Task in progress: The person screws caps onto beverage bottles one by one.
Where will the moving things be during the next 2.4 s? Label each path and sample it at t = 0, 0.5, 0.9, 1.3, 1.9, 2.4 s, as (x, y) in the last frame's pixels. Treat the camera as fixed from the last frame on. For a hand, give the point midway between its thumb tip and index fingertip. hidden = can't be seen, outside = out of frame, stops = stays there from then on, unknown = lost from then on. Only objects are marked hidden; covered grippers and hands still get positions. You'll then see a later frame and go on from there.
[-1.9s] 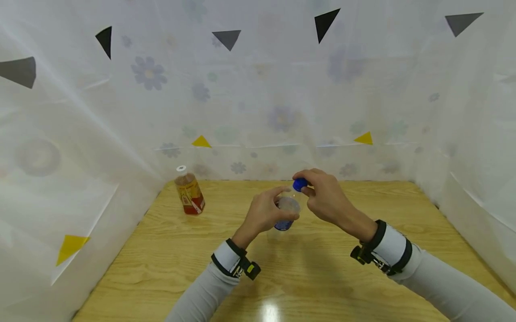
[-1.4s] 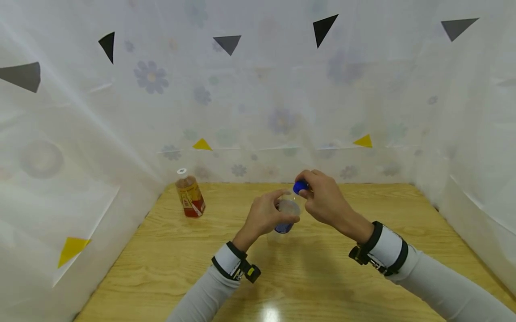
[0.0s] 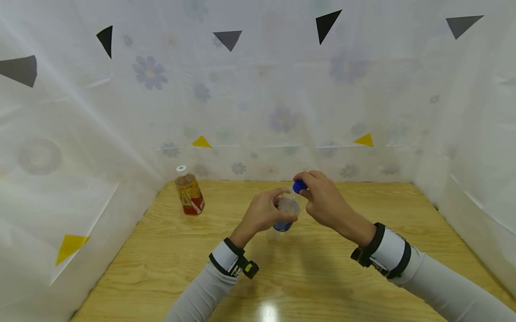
clear plastic bottle with blue label: (287, 210) (288, 210) (289, 210) (289, 210) (288, 210) (261, 178)
blue bottle cap: (299, 186) (301, 186) (302, 186) (301, 185) (299, 185) (266, 151)
left hand: (296, 204) (298, 204) (298, 204) (298, 204) (296, 203) (271, 174)

